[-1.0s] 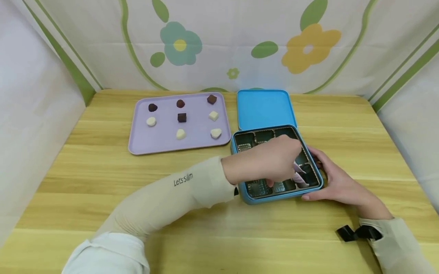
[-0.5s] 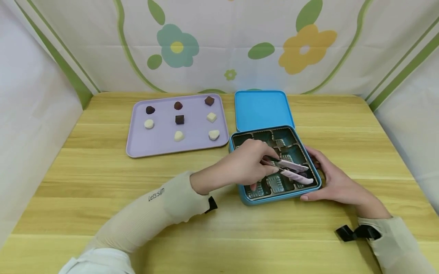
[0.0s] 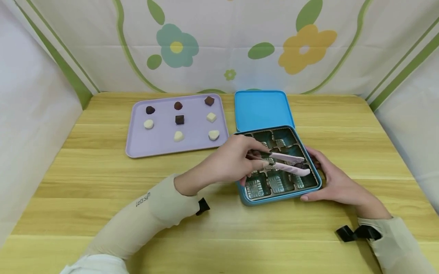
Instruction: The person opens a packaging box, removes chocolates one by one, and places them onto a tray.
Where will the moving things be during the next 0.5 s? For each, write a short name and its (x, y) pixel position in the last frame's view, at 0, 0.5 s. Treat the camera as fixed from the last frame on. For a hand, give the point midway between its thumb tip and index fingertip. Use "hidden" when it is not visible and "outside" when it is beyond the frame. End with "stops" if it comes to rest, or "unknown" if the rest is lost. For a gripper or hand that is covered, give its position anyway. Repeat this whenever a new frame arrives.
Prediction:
pink-tipped metal tongs: (276, 161) (250, 141)
round dark chocolate: (302, 166) (282, 141)
left hand: (271, 161) (242, 143)

